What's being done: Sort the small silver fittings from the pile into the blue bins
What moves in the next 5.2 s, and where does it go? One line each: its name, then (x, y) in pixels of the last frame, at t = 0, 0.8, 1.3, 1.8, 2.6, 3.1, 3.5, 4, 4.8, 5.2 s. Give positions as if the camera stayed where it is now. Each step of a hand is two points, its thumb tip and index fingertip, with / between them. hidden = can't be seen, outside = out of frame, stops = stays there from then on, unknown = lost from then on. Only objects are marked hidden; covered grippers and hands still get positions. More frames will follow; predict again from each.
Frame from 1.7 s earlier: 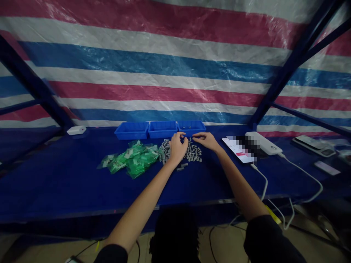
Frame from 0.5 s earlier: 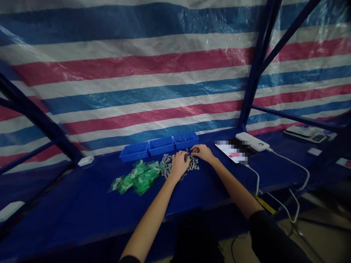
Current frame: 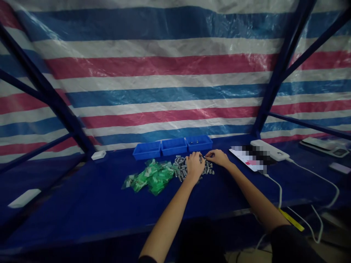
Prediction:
small silver fitting: (205, 157) (201, 152) (201, 150) (203, 140) hidden hidden hidden hidden hidden hidden
small silver fitting: hidden hidden hidden hidden hidden (200, 156) (201, 154) (200, 148) (197, 148) (198, 150)
left hand: (202, 158)/(202, 157) (199, 150)/(199, 155) (201, 152)/(203, 158) (195, 151)/(197, 152) (199, 158)/(200, 158) (199, 156)/(199, 155) (197, 154)/(197, 153) (200, 150)/(200, 152) (197, 147)/(197, 152) (197, 148)/(197, 152)
right hand: (206, 158)/(206, 158) (202, 154)/(201, 153) (202, 150)/(200, 150) (205, 147)/(203, 141) (201, 159)/(198, 155) (201, 158)/(199, 157) (201, 154)/(201, 154) (201, 148)/(200, 147) (199, 150)/(197, 148) (199, 153)/(197, 150)

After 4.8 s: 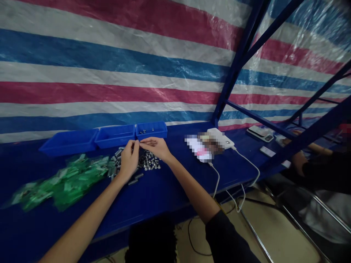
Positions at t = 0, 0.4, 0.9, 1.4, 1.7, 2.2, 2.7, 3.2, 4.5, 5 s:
small silver fitting: (139, 142) (141, 145) (153, 139) hidden hidden hidden hidden hidden hidden hidden
small silver fitting: hidden hidden hidden hidden hidden hidden (157, 147) (149, 144) (154, 136) hidden
left hand: (139, 142)/(140, 148) (139, 143)/(140, 147) (152, 156)/(152, 153) (151, 156)/(152, 153) (150, 155)/(151, 151) (147, 153)/(149, 151) (147, 153)/(149, 151) (147, 148)/(147, 144) (140, 146)/(140, 141) (148, 152)/(151, 151)
right hand: (140, 145)/(140, 143) (141, 150)/(140, 146) (154, 138)/(152, 139) (152, 142)/(153, 135) (154, 150)/(156, 149) (157, 148)/(155, 146) (159, 149)/(156, 146) (150, 144)/(150, 139) (153, 136)/(153, 134) (158, 151)/(162, 148)

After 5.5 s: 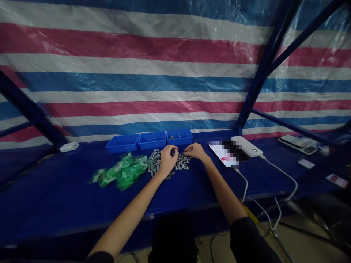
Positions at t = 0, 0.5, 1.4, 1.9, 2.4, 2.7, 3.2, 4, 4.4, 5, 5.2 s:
small silver fitting: hidden hidden hidden hidden hidden hidden hidden (181, 144) (179, 146) (174, 141) (175, 143)
left hand: (176, 151)/(178, 150) (173, 148)/(176, 148) (181, 150)/(179, 152) (177, 147)/(177, 146) (174, 147)/(173, 145) (173, 149)/(172, 144) (176, 153)/(178, 150) (179, 150)/(179, 147) (180, 148)/(179, 147) (175, 144)/(175, 143) (175, 144)/(176, 146)
right hand: (183, 154)/(183, 152) (182, 152)/(182, 151) (180, 146)/(179, 145) (180, 147)/(178, 145) (181, 144)/(181, 144) (180, 143)/(179, 136) (180, 155)/(178, 153) (181, 145)/(181, 144) (178, 145)/(177, 146) (176, 142)/(173, 141) (176, 142)/(174, 143)

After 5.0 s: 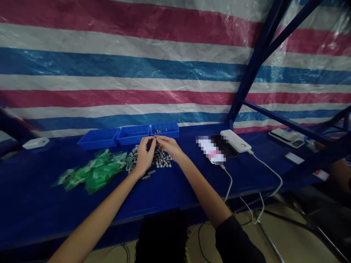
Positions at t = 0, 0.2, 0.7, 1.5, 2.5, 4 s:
small silver fitting: hidden hidden hidden hidden (160, 148) (154, 139)
left hand: (156, 141)/(156, 139) (156, 141)/(157, 143) (155, 142)/(157, 147) (155, 144)/(157, 142) (157, 148)/(159, 146) (152, 141)/(154, 140)
right hand: (157, 138)/(154, 137) (156, 139)/(155, 140) (154, 140)/(154, 142) (163, 135)/(163, 127) (162, 150)/(162, 147) (155, 140)/(159, 136)

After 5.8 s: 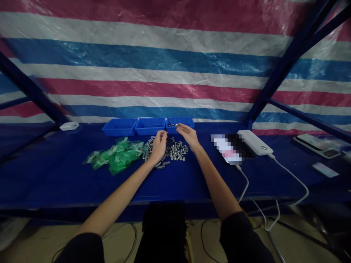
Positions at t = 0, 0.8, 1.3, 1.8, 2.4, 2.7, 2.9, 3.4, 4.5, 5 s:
left hand: (166, 132)/(168, 134) (166, 133)/(168, 135) (171, 137)/(172, 136) (171, 135)/(171, 134) (167, 136)/(167, 133) (167, 138)/(168, 134) (169, 138)/(170, 134) (173, 139)/(175, 136) (162, 133)/(164, 131) (176, 138)/(178, 139)
right hand: (177, 129)/(177, 125) (175, 141)/(171, 140) (175, 135)/(175, 132) (172, 135)/(171, 133) (172, 139)/(170, 135) (174, 141)/(171, 140) (176, 141)/(174, 138) (178, 142)/(175, 139) stops

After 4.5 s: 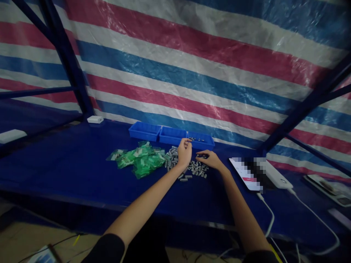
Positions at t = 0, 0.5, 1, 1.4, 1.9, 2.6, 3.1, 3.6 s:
small silver fitting: hidden hidden hidden hidden (204, 150) (200, 146) (198, 148) (195, 147)
left hand: (189, 144)/(191, 143) (199, 151)/(201, 153) (202, 149)/(201, 155) (202, 152)/(202, 156) (204, 153)/(203, 157) (197, 148)/(197, 152) (196, 147)/(198, 155) (193, 147)/(193, 154)
right hand: (197, 158)/(196, 155) (198, 157)/(198, 153) (197, 155)/(199, 148) (199, 152)/(200, 147) (202, 148)/(203, 145) (202, 146)/(203, 142) (199, 148)/(197, 149) (197, 149)/(195, 147)

